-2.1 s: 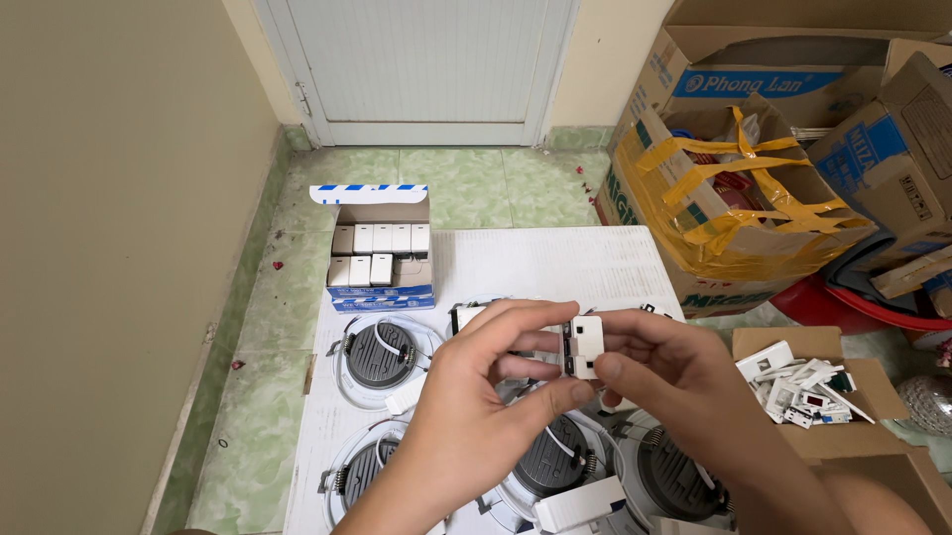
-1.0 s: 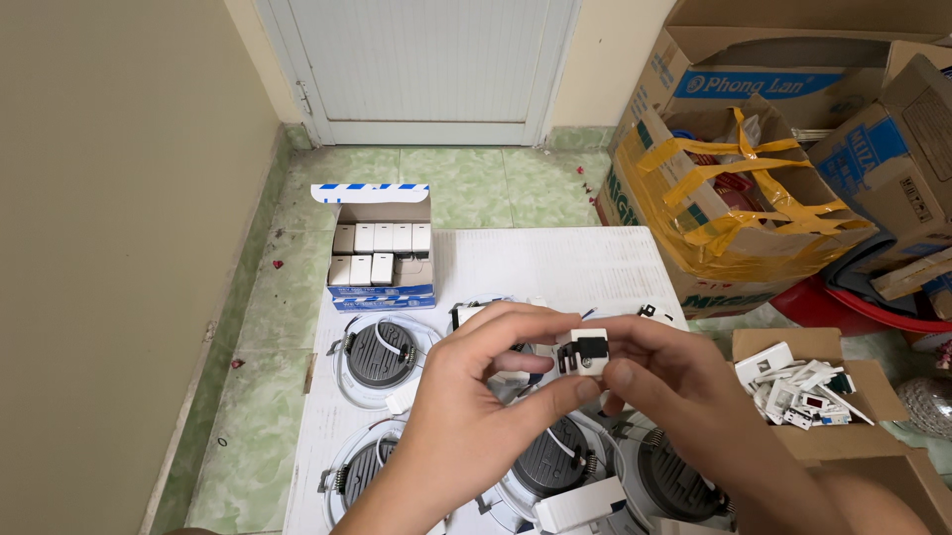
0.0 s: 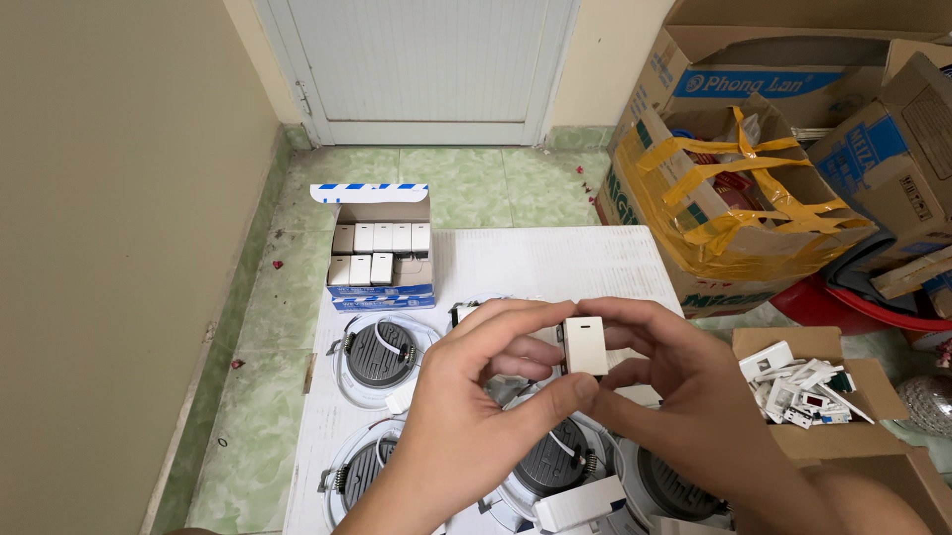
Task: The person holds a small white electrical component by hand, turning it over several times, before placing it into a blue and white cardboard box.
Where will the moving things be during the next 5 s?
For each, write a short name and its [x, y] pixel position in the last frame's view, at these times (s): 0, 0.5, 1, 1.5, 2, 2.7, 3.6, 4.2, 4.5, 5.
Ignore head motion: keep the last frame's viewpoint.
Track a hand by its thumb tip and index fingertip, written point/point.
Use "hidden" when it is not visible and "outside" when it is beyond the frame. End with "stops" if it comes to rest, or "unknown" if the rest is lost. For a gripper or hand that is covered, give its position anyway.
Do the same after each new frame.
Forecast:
small white and black switch module: [585, 346] [571, 350] [577, 351] [582, 347] [580, 352] [572, 349] [590, 355] [571, 366] stops
left hand: [587, 385]/[580, 308] [592, 382]/[571, 317] [571, 375]/[563, 320] [569, 365]/[561, 318] [585, 385]/[569, 317] [586, 375]/[561, 331] [561, 367]/[566, 346] [562, 351]/[568, 357] [560, 350]/[567, 351] [579, 384]/[569, 358]
right hand: [576, 391]/[579, 314] [579, 386]/[577, 322] [570, 388]/[579, 318] [571, 384]/[592, 316] [579, 388]/[581, 311] [575, 382]/[575, 318] [570, 399]/[586, 322] [568, 403]/[569, 332] [548, 411]/[568, 333] [567, 397]/[571, 330]

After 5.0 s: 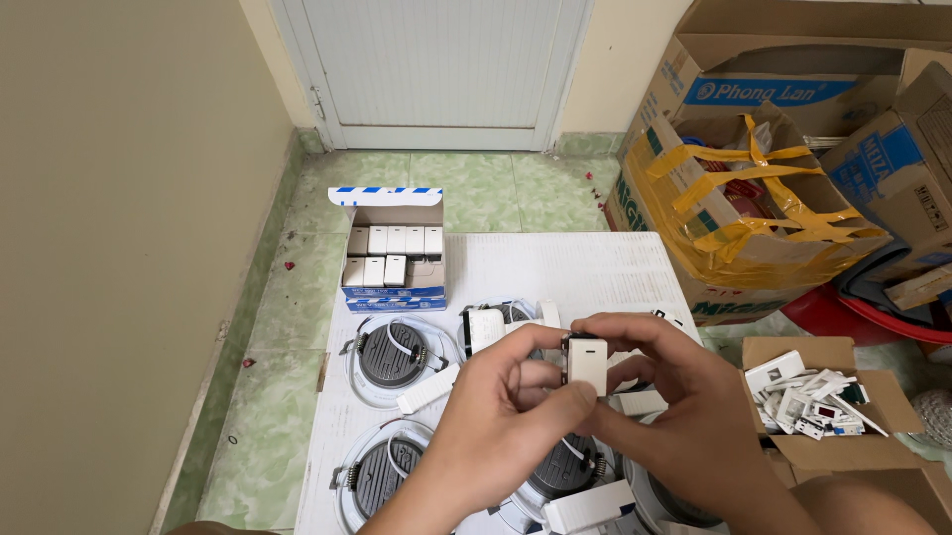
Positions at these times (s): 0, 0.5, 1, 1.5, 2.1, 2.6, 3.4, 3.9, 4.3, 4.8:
small white and black switch module: [586, 366] [581, 367] [547, 350] [413, 269] stops
small white and black switch module: [668, 320] [668, 320] [668, 320] [668, 320] [668, 320] [668, 320] [671, 318] [620, 321] [609, 349] [586, 337]
left hand: [591, 389]/[581, 363] [578, 367]/[581, 347] [542, 375]/[539, 331] [358, 319]/[341, 323] [382, 312]/[356, 288] [376, 320]/[352, 289] [438, 333]/[425, 339] [596, 369]/[597, 304] [609, 382]/[595, 345] [594, 370]/[563, 345]
right hand: [578, 401]/[583, 335] [562, 410]/[578, 335] [566, 389]/[544, 318] [411, 295]/[411, 247] [428, 294]/[419, 250] [425, 284]/[409, 240] [699, 340]/[649, 304] [623, 360]/[606, 293] [639, 355]/[605, 342] [595, 365]/[574, 306]

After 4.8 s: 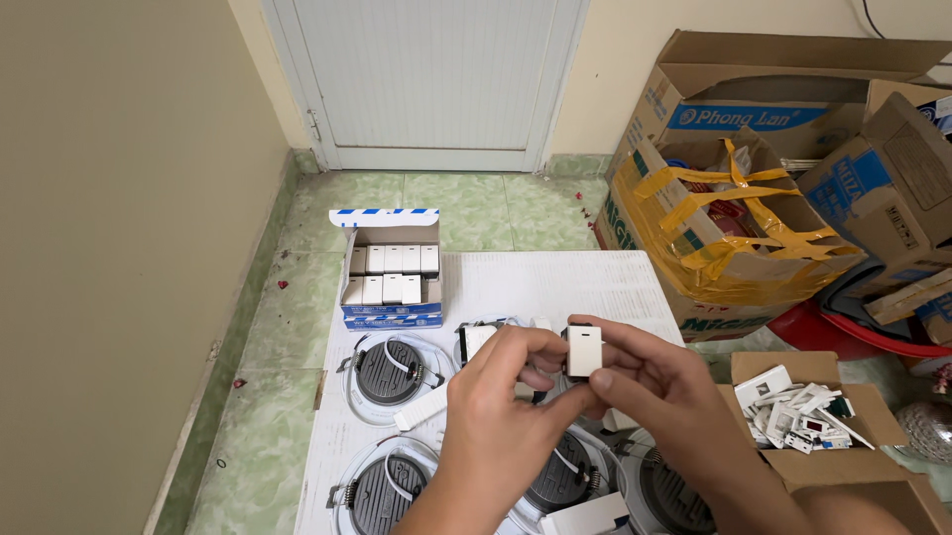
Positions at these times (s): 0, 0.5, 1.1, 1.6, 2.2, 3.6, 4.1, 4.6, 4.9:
small white and black switch module: [583, 351] [589, 354] [589, 368] [591, 362] [592, 366] [588, 358] [598, 372] [579, 366] [584, 368]
left hand: [592, 382]/[562, 358] [601, 387]/[588, 324] [596, 398]/[592, 345] [606, 402]/[592, 329] [602, 403]/[595, 331] [592, 386]/[573, 324] [595, 406]/[597, 337] [595, 395]/[573, 341] [583, 387]/[569, 339]
right hand: [592, 377]/[571, 321] [594, 391]/[590, 332] [609, 373]/[579, 358] [599, 398]/[589, 334] [603, 390]/[591, 346] [589, 398]/[583, 334] [583, 408]/[591, 334] [580, 396]/[581, 336] [578, 400]/[589, 338]

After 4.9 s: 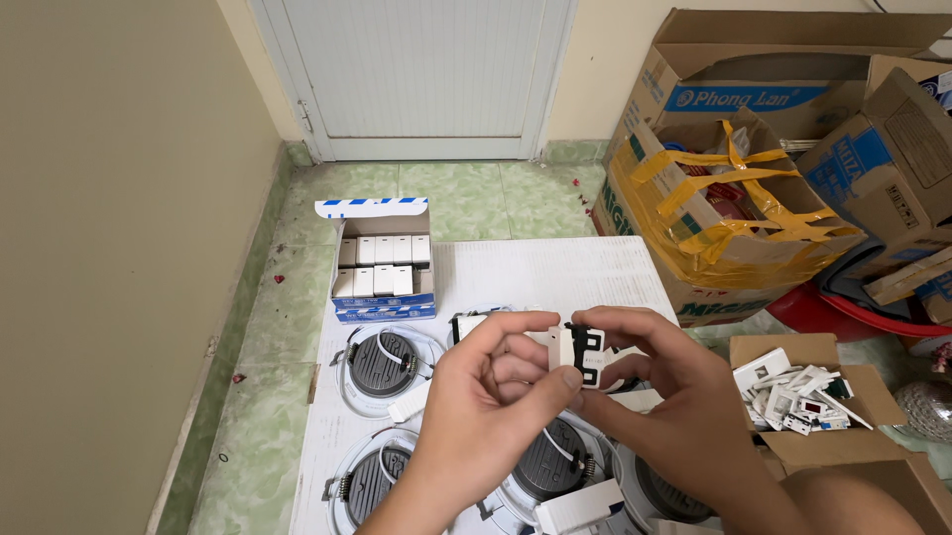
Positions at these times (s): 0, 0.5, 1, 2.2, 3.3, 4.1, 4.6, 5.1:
small white and black switch module: [577, 355] [582, 352] [580, 356] [576, 362] [571, 364] [566, 368] [554, 365] [398, 295]
left hand: [575, 375]/[561, 326] [564, 365]/[556, 331] [584, 382]/[559, 330] [565, 376]/[551, 360] [573, 390]/[559, 351] [566, 377]/[554, 352] [555, 387]/[534, 356] [324, 304]/[305, 287]
right hand: [571, 388]/[581, 325] [574, 390]/[588, 326] [574, 386]/[588, 325] [562, 408]/[583, 334] [569, 396]/[573, 334] [557, 403]/[567, 337] [567, 399]/[549, 333] [420, 323]/[399, 273]

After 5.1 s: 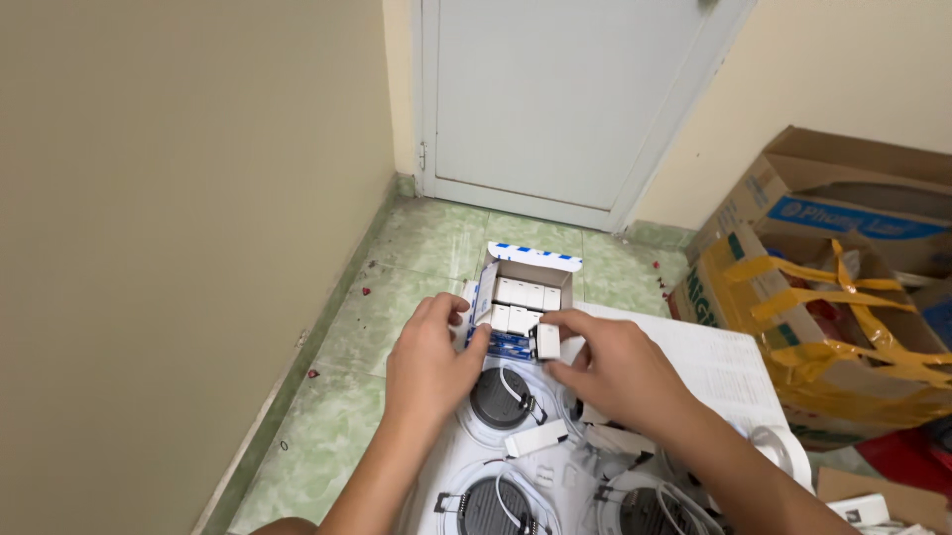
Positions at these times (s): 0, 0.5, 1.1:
small white and black switch module: [546, 342] [552, 319] [551, 329]
left hand: [486, 334]/[468, 315] [495, 343]/[481, 302] [499, 355]/[493, 321]
right hand: [565, 372]/[550, 322] [555, 337]/[550, 303] [567, 293]/[550, 275]

